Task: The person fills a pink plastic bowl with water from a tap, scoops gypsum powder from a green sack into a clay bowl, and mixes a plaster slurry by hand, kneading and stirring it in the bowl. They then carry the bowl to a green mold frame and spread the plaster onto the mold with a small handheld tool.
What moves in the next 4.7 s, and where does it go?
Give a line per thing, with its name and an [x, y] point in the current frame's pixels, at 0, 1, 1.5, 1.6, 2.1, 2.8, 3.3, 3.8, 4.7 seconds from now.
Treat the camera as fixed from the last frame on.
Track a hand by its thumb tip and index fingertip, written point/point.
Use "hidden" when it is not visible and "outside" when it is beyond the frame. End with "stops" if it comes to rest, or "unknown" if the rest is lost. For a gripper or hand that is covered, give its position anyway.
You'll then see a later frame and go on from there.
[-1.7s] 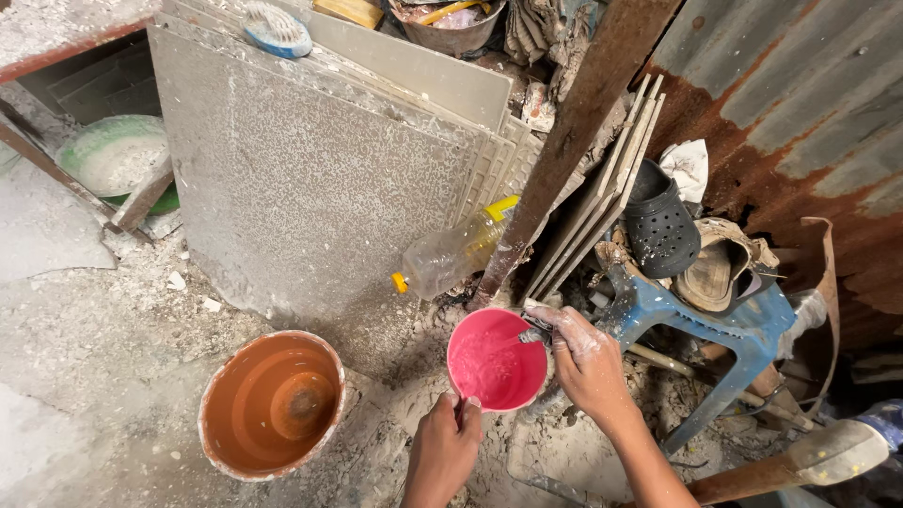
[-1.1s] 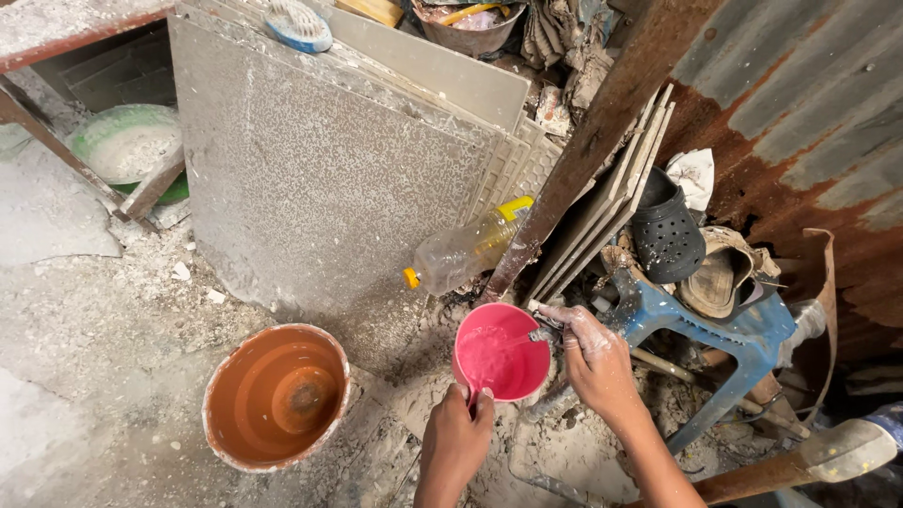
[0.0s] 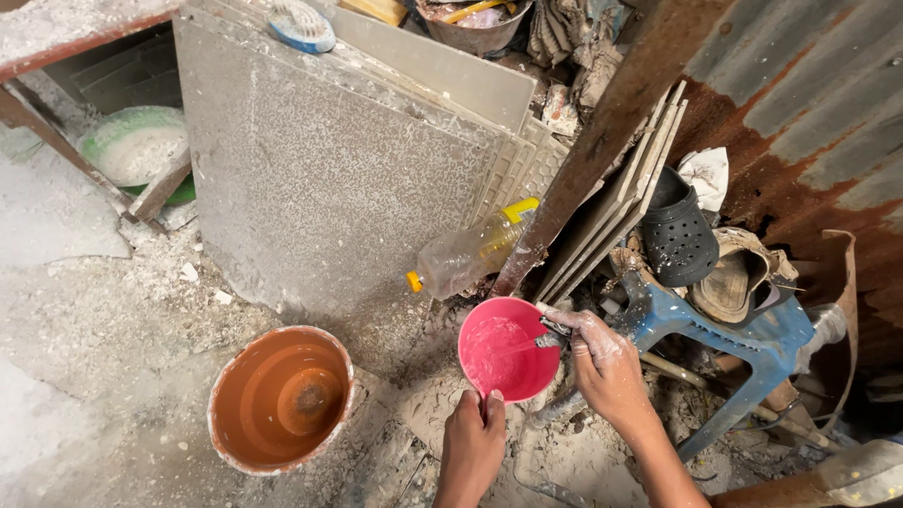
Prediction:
pink plastic dipper bowl: [509, 349] [497, 350] [495, 354] [492, 356] [480, 352] [514, 357] [510, 354] [524, 365] [512, 363]
left hand: [495, 397]/[489, 412] [489, 399]/[487, 411] [482, 402]/[485, 416] [479, 400]/[482, 417] [468, 395]/[464, 413] [497, 400]/[495, 416] [495, 399]/[493, 420] [505, 407]/[498, 421] [493, 405]/[489, 423]

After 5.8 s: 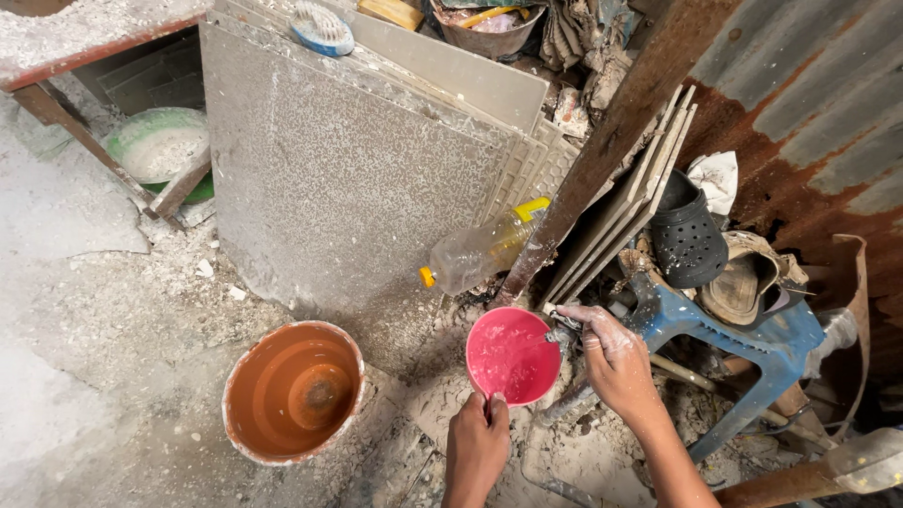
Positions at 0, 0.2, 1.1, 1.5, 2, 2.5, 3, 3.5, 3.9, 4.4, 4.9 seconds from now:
pink plastic dipper bowl: [514, 356] [512, 356] [513, 354] [519, 354] [525, 352] [526, 352] [526, 355] [531, 352] [532, 353] [526, 354] [521, 356]
left hand: [497, 397]/[497, 416] [495, 399]/[495, 418] [498, 393]/[493, 411] [504, 393]/[501, 413] [512, 387]/[506, 410] [510, 390]/[509, 415] [509, 390]/[507, 409] [510, 393]/[512, 413] [512, 391]/[512, 408] [511, 386]/[509, 410] [504, 391]/[503, 412]

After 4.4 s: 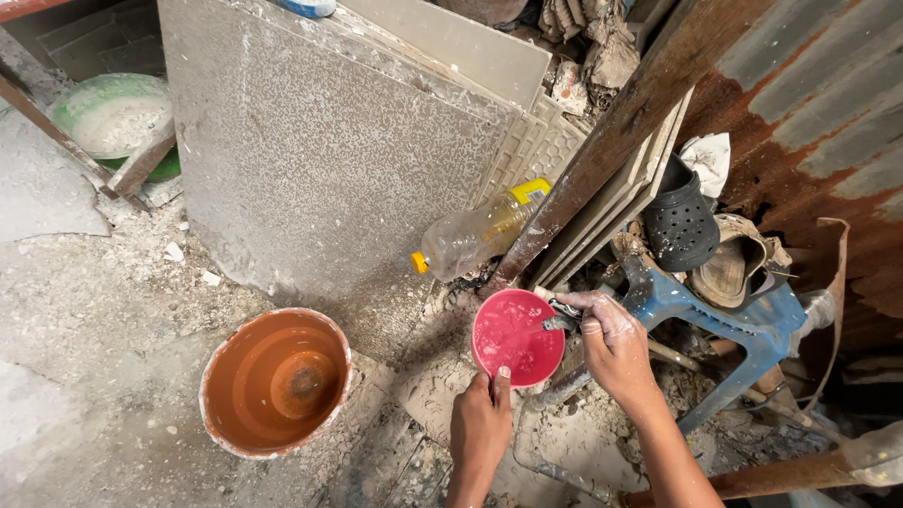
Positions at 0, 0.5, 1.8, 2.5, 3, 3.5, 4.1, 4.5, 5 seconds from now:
pink plastic dipper bowl: [518, 339] [512, 340] [511, 339] [487, 346] [378, 352] [267, 399] [207, 443] [170, 425] [246, 395]
left hand: [503, 371]/[501, 394] [495, 376]/[494, 397] [491, 377]/[491, 395] [466, 385]/[462, 406] [366, 396]/[366, 418] [285, 441]/[280, 460] [242, 469]/[233, 482] [226, 459]/[211, 469] [280, 445]/[265, 439]
right hand: [591, 315]/[568, 297] [592, 318]/[569, 300] [591, 325]/[562, 311] [589, 329]/[584, 352] [491, 364]/[486, 369] [364, 381]/[358, 375] [356, 386]/[351, 387] [372, 388]/[367, 393] [473, 358]/[443, 343]

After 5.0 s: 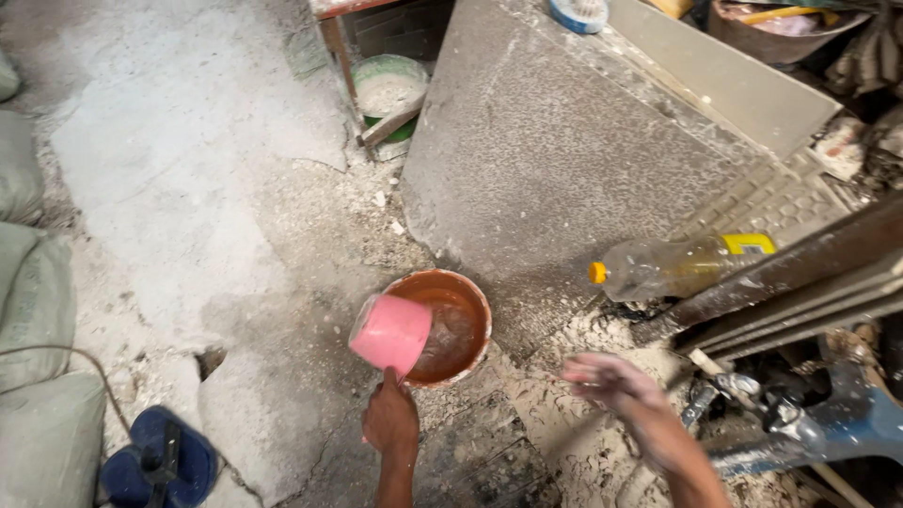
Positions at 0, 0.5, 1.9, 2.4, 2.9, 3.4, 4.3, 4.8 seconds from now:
pink plastic dipper bowl: [391, 333] [563, 359] [633, 378] [644, 379] [640, 377] [651, 384] [635, 382] [634, 385]
left hand: [401, 385]/[392, 374] [533, 398]/[525, 404] [609, 429]/[600, 432] [617, 431]/[608, 434] [615, 433]/[606, 432] [621, 434]/[612, 437] [602, 425]/[592, 435] [599, 424]/[588, 432]
right hand: [603, 391]/[577, 363] [726, 429]/[728, 390] [735, 379]/[726, 361] [746, 389]/[734, 365] [750, 394]/[737, 365] stops

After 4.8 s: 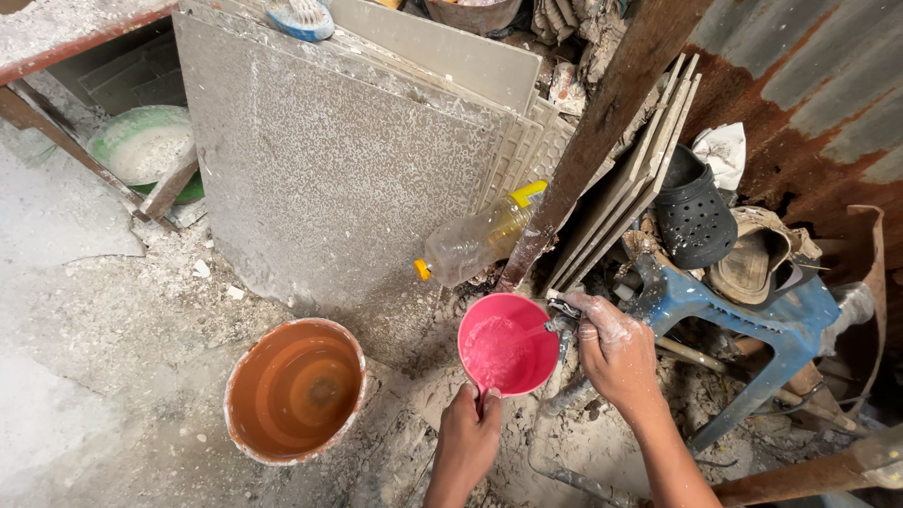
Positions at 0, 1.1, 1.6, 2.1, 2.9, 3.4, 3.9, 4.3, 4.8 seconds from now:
pink plastic dipper bowl: [508, 344] [521, 343] [508, 343] [508, 343] [509, 342] [510, 344] [508, 345] [512, 346] [484, 349]
left hand: [492, 394]/[487, 406] [506, 397]/[498, 406] [496, 399]/[495, 412] [495, 392]/[491, 407] [495, 395]/[494, 409] [495, 395]/[494, 410] [495, 395]/[493, 409] [499, 396]/[501, 411] [468, 397]/[462, 403]
right hand: [587, 317]/[567, 296] [592, 310]/[573, 295] [589, 311]/[569, 294] [591, 313]/[571, 295] [595, 314]/[571, 295] [594, 315]/[569, 294] [597, 321]/[568, 303] [609, 332]/[588, 342] [569, 370]/[568, 366]

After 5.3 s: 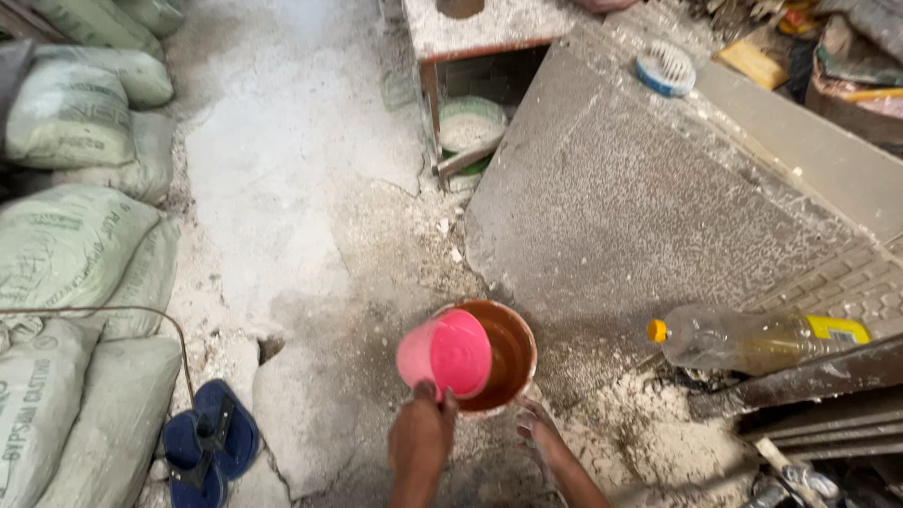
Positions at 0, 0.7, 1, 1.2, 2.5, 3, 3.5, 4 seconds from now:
pink plastic dipper bowl: [446, 354] [383, 303] [447, 334] [460, 322] outside outside outside hidden
orange clay-colored bowl: [487, 356] [487, 356] [487, 356] [487, 356] [472, 358] [464, 371] [374, 109] outside
left hand: [449, 397]/[435, 402] [394, 358]/[381, 355] [424, 382]/[426, 368] [431, 375]/[437, 356] [425, 351]/[412, 360] [424, 369]/[420, 369] [259, 162]/[246, 169] outside
right hand: [520, 412]/[518, 403] [535, 397]/[522, 392] [585, 406]/[576, 393] [606, 429]/[593, 412] [511, 367]/[516, 363] [515, 359]/[526, 370] [568, 195]/[558, 207] outside

